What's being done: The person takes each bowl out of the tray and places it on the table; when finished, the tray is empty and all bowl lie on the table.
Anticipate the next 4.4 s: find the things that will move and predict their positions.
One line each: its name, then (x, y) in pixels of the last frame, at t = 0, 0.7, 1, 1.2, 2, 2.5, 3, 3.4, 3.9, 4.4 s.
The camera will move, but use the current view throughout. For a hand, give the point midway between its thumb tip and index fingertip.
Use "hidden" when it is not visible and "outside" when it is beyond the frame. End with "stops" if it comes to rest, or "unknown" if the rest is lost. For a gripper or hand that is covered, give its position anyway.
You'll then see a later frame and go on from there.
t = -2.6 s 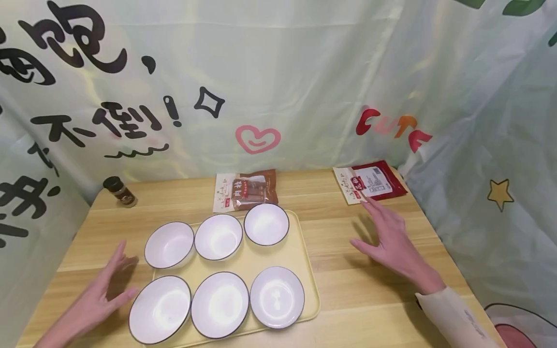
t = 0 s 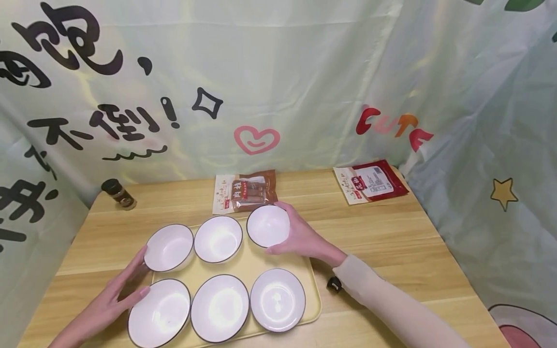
white bowl with dark rim: (268, 226) (290, 219) (302, 216) (310, 215) (321, 217) stops
right hand: (275, 227) (297, 220) (309, 217) (317, 216) (328, 217) (328, 218) (326, 218) (330, 214) (334, 217) (322, 236)

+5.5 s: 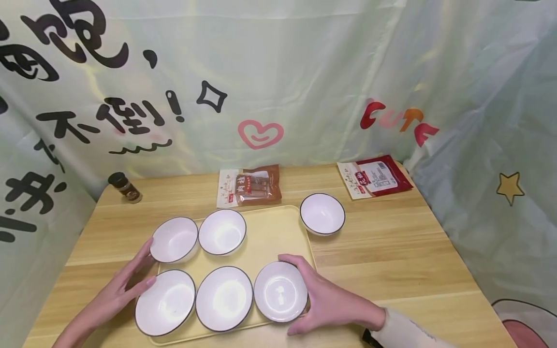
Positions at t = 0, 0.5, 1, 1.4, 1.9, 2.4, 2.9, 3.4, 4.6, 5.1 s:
white bowl with dark rim: (280, 292) (281, 291) (281, 288) (284, 283) (294, 267) (306, 255) (324, 238) (340, 224) (371, 207) (372, 208)
right hand: (287, 295) (286, 294) (286, 291) (289, 285) (300, 269) (311, 256) (328, 239) (345, 224) (379, 205) (379, 206)

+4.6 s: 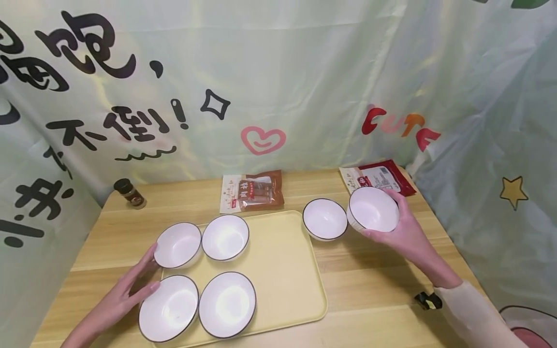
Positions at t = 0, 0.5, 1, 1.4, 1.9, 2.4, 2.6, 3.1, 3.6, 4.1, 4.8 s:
right hand: (381, 209) (381, 210) (378, 216) (375, 216) (376, 213) (380, 203) (376, 201) (357, 200) (324, 203) (283, 213) (244, 232)

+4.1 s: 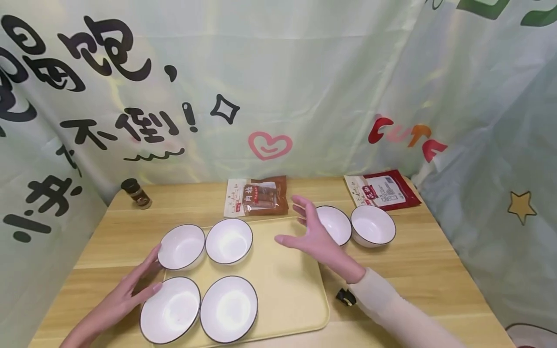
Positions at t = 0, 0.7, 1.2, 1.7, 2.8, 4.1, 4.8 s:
white bowl with dark rim: (230, 242) (230, 242) (227, 241) (228, 241) (235, 236) (279, 224) (317, 215)
right hand: (288, 218) (248, 236) (233, 240) (232, 241) (241, 234) (285, 224) (323, 215)

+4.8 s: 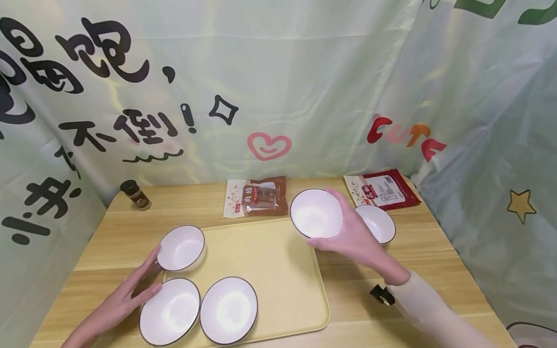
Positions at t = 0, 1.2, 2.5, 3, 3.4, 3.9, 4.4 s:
white bowl with dark rim: (316, 215) (391, 203) (428, 214) (422, 223) (420, 226) stops
right hand: (322, 215) (397, 201) (439, 212) (432, 221) (431, 225) (427, 224) (436, 216)

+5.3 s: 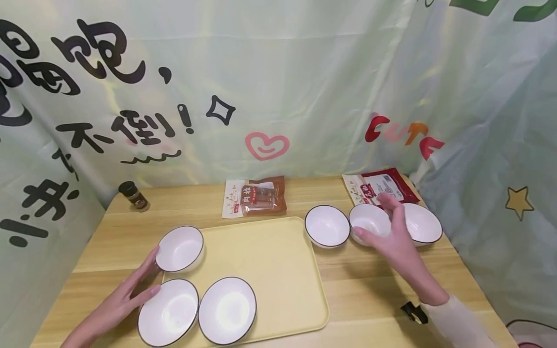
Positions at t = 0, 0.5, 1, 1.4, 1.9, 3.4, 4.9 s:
white bowl with dark rim: (227, 310) (227, 310) (227, 310) (227, 310) (227, 310) (268, 281) (350, 278)
right hand: (377, 210) (328, 221) (281, 253) (254, 282) (232, 310) (274, 282) (354, 281)

